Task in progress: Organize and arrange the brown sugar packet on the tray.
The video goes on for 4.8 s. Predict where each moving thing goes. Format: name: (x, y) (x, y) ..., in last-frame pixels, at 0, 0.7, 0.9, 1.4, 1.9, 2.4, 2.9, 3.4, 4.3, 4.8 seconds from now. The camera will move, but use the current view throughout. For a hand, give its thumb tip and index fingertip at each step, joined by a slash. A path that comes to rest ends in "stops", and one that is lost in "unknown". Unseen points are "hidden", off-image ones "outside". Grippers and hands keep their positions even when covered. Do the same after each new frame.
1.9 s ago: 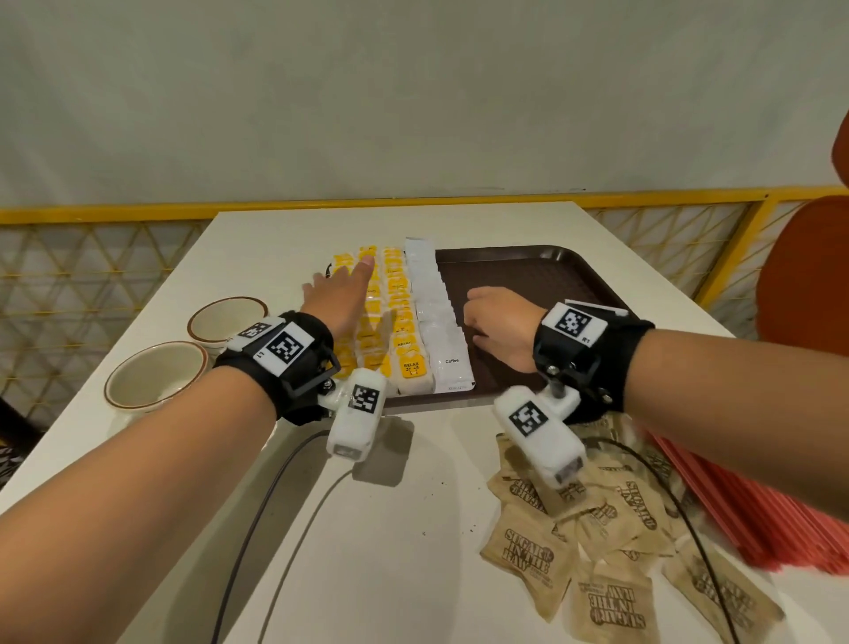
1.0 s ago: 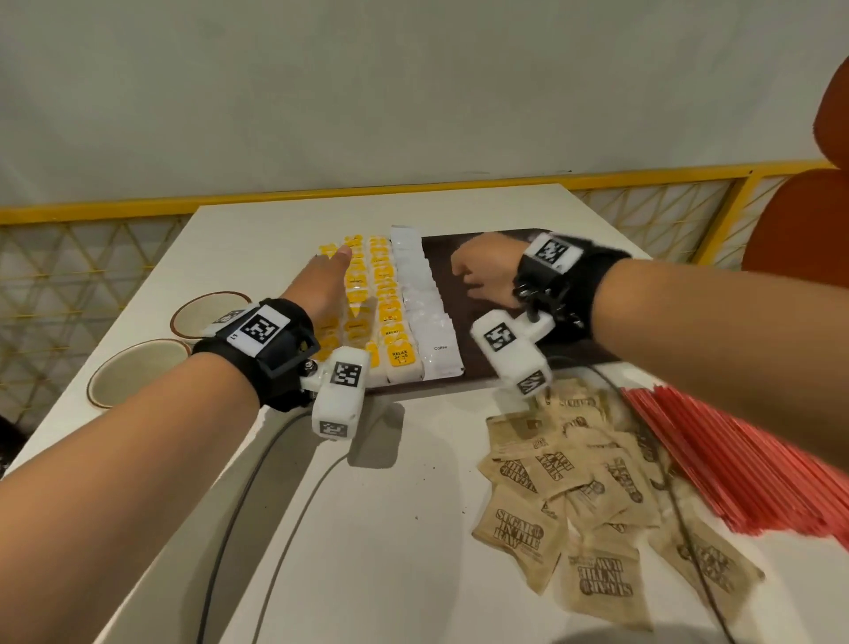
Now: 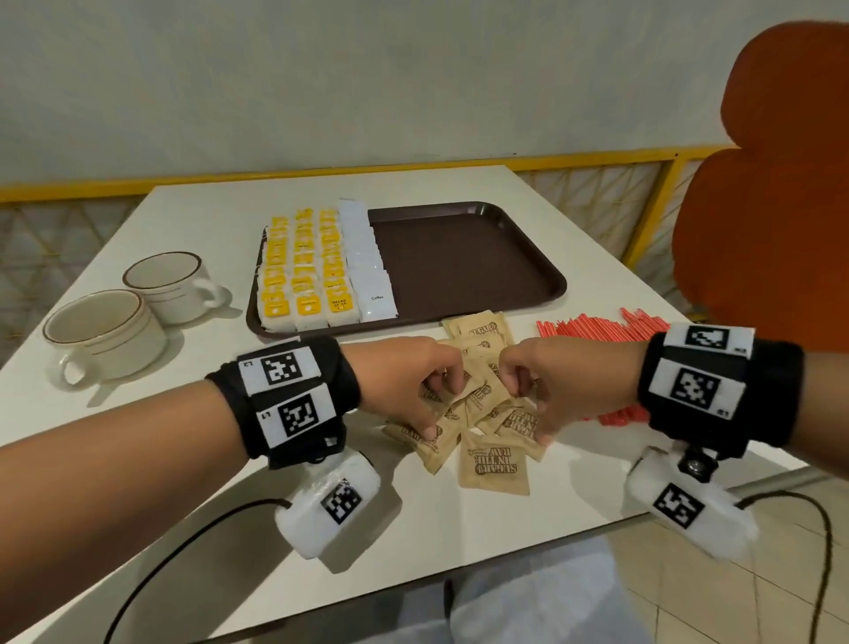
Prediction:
brown sugar packet: (427, 440) (417, 430) (412, 422) (412, 354) (389, 311) (376, 320) (363, 313) hidden hidden hidden
bunch of brown sugar packets: (501, 398) (503, 380) (505, 377) (477, 384) (478, 297) (417, 302) (409, 281) (390, 316) (383, 329) (383, 317)
left hand: (438, 437)/(461, 391) (426, 425)/(429, 409) (423, 415)/(428, 402) (409, 343)/(406, 346) (385, 332)/(385, 307) (369, 304)/(361, 304) (350, 296)/(384, 293) (367, 307)/(389, 299) (352, 284)/(383, 299) (367, 299)/(376, 299)
right hand: (537, 445)/(514, 400) (548, 441)/(526, 388) (508, 394)/(482, 344) (470, 406)/(461, 351) (468, 301)/(460, 293) (403, 301)/(398, 285) (395, 269)/(385, 263) (372, 307)/(359, 284) (379, 311)/(377, 302) (382, 300)/(372, 281)

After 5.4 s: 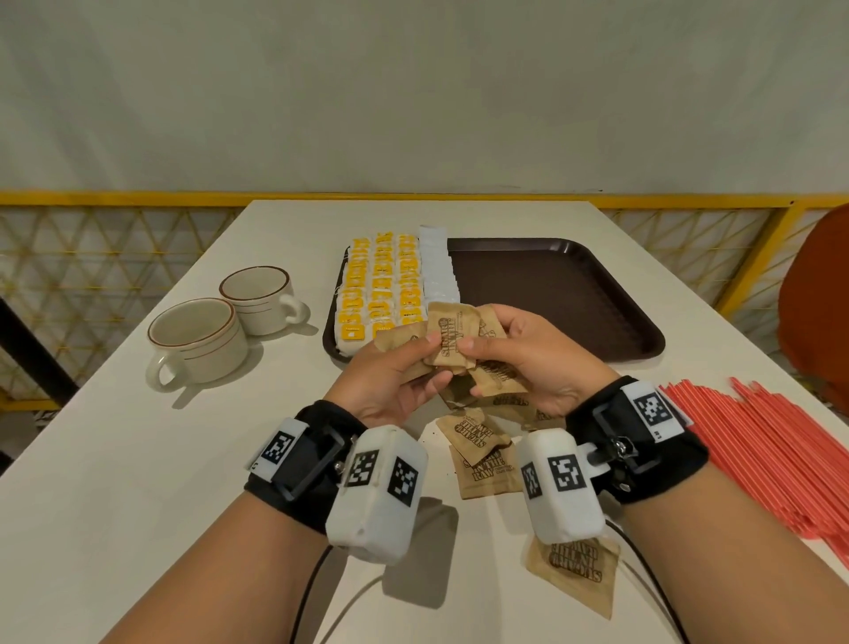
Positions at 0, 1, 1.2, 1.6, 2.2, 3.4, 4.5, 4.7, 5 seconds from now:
bunch of brown sugar packets: (458, 341) (468, 348) (474, 335) (473, 330) (458, 379) (439, 377) (430, 350) (437, 360) (440, 368)
left hand: (437, 332)/(445, 324) (424, 322)/(427, 303) (402, 313)/(411, 306) (385, 291)/(454, 340) (427, 308)/(485, 378) (404, 300)/(482, 355) (441, 328)/(467, 325) (463, 345)/(484, 332) (447, 328)/(487, 329)
right hand: (457, 343)/(447, 328) (461, 338)/(448, 299) (466, 331)/(464, 297) (468, 321)/(458, 313) (453, 343)/(453, 330) (419, 334)/(414, 312) (433, 365)/(415, 320) (446, 348)/(432, 326) (439, 362)/(432, 359)

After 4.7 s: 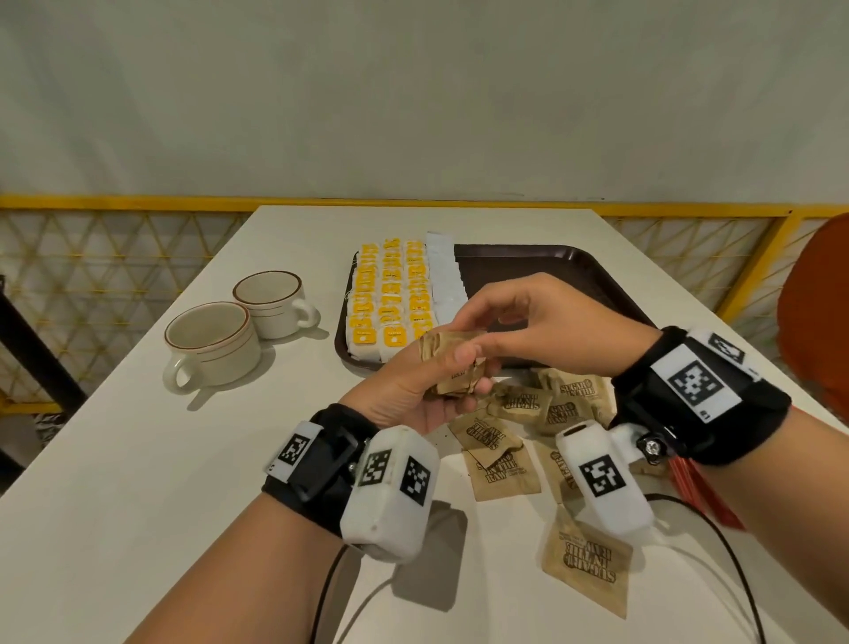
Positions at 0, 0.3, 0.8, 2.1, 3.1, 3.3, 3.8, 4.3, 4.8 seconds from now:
bunch of brown sugar packets: (454, 364) (457, 371) (440, 232) hidden hidden (459, 191) (454, 189) hidden hidden
brown sugar packet: hidden hidden (491, 177) (472, 233) (474, 219) stops
brown sugar packet: hidden hidden hidden hidden hidden hidden hidden (483, 230) (476, 246)
left hand: (483, 349)/(500, 337) (468, 332)/(500, 334) (454, 190)/(459, 204) (458, 236)/(457, 237) (483, 180)/(480, 191) (463, 144)/(481, 186) (453, 146)/(471, 185) (473, 227)/(479, 232) (467, 242)/(469, 246)
right hand: (462, 352)/(448, 331) (456, 366)/(448, 363) (488, 208)/(483, 203) (472, 259)/(481, 244) (481, 221)/(489, 217) (472, 191)/(477, 187) (464, 183)/(469, 180) (491, 242)/(496, 237) (485, 257)/(488, 252)

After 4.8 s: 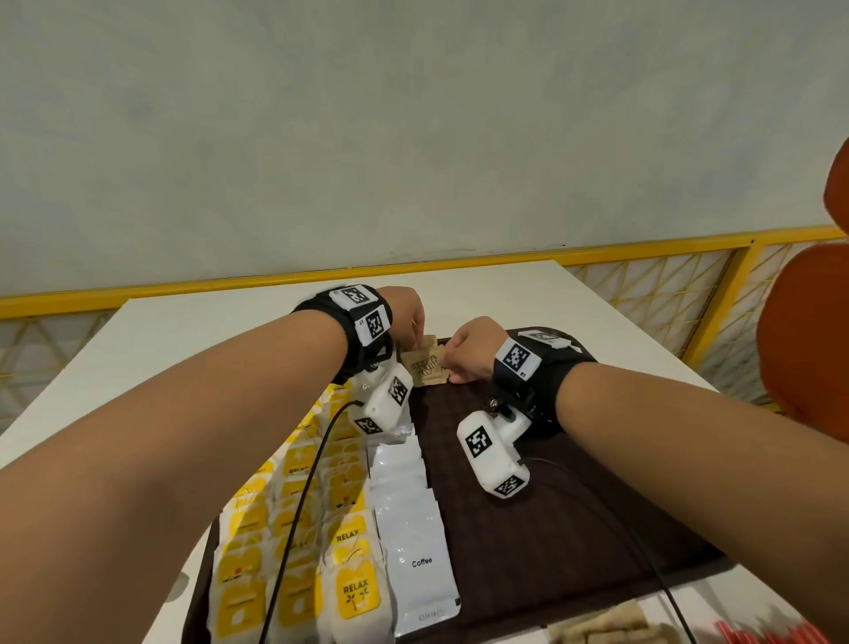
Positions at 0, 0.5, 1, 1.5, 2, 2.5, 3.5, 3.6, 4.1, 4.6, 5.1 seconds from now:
bunch of brown sugar packets: hidden hidden hidden hidden (426, 307) (436, 375) (427, 382) (428, 381) (431, 395) (435, 415) (435, 415)
left hand: (413, 341)/(417, 344) (414, 334)/(411, 332) (414, 349)/(410, 344) (412, 347)/(407, 346) (435, 261)/(456, 262) (415, 350)/(410, 352) (414, 348)/(411, 345) (415, 348)/(411, 347) (508, 454)/(511, 447) outside outside
right hand: (441, 363)/(444, 359) (435, 366)/(446, 364) (438, 375)/(441, 362) (440, 372)/(448, 360) (427, 292)/(421, 294) (444, 366)/(451, 360) (430, 375)/(442, 373) (432, 370)/(446, 370) (563, 520)/(544, 489) outside/(584, 636) outside

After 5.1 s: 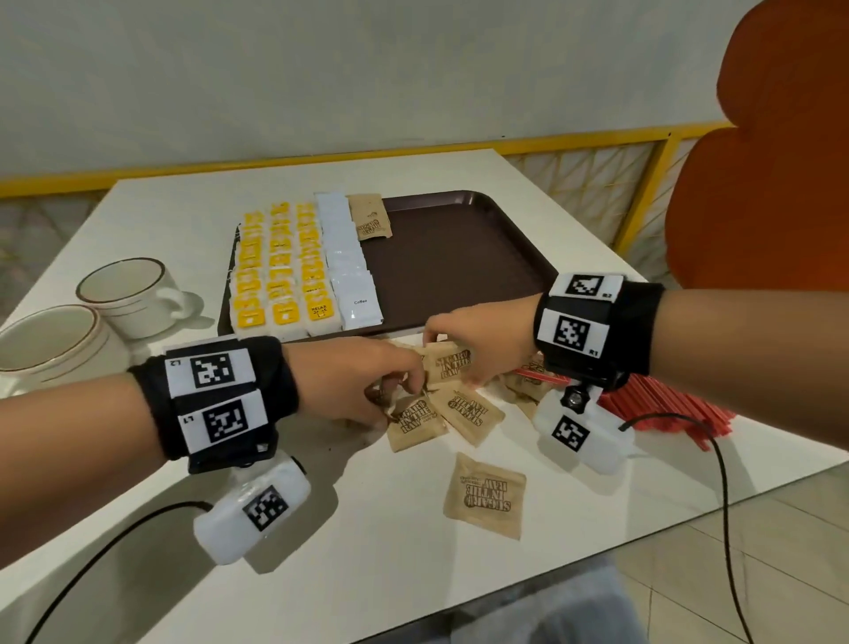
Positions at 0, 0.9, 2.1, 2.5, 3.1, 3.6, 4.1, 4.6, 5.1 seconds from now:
bunch of brown sugar packets: (448, 364) (403, 303) (405, 297) (400, 302) (421, 284) (397, 300) (396, 301) (415, 291) (409, 298)
small stack of brown sugar packets: hidden hidden (354, 299) (369, 287) (355, 294) (343, 293) (342, 306) (319, 299) (336, 322)
left hand: (393, 420)/(422, 391) (399, 281)/(411, 284) (351, 304)/(357, 292) (354, 299)/(370, 285) (353, 308)/(346, 275) (347, 276)/(383, 266) (388, 300)/(391, 287) (311, 271)/(326, 265) (317, 267)/(348, 285)
right hand: (466, 386)/(428, 347) (410, 332)/(383, 316) (401, 299)/(383, 286) (395, 305)/(377, 288) (415, 287)/(400, 273) (387, 300)/(372, 285) (389, 306)/(380, 294) (417, 291)/(396, 277) (404, 289)/(396, 285)

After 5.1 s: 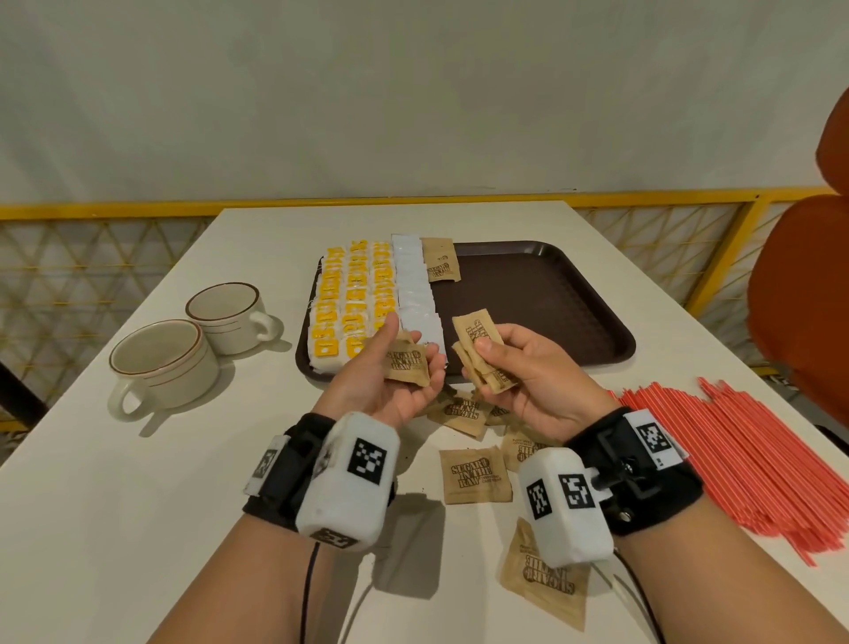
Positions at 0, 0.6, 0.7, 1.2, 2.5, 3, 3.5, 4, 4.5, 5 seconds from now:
small stack of brown sugar packets: (407, 363) (412, 347) (394, 340) (422, 374) (423, 372) (417, 351) (426, 360) (424, 363) (415, 212) (441, 241)
brown sugar packet: hidden hidden hidden hidden hidden hidden hidden (448, 329) (473, 251) (460, 259)
left hand: (397, 309)/(422, 328) (421, 336)/(422, 328) (401, 327)/(402, 316) (423, 321)/(454, 344) (385, 304)/(459, 341) (461, 359)/(460, 341) (466, 375)/(468, 361) (418, 304)/(467, 339) (428, 245)/(431, 239) (436, 254)/(425, 254)
right hand: (478, 339)/(468, 333) (471, 364)/(461, 337) (479, 355)/(470, 327) (480, 347)/(477, 331) (422, 410)/(399, 362) (436, 375)/(399, 319) (443, 364)/(433, 348) (451, 344)/(442, 339) (477, 259)/(476, 251) (459, 267)/(458, 260)

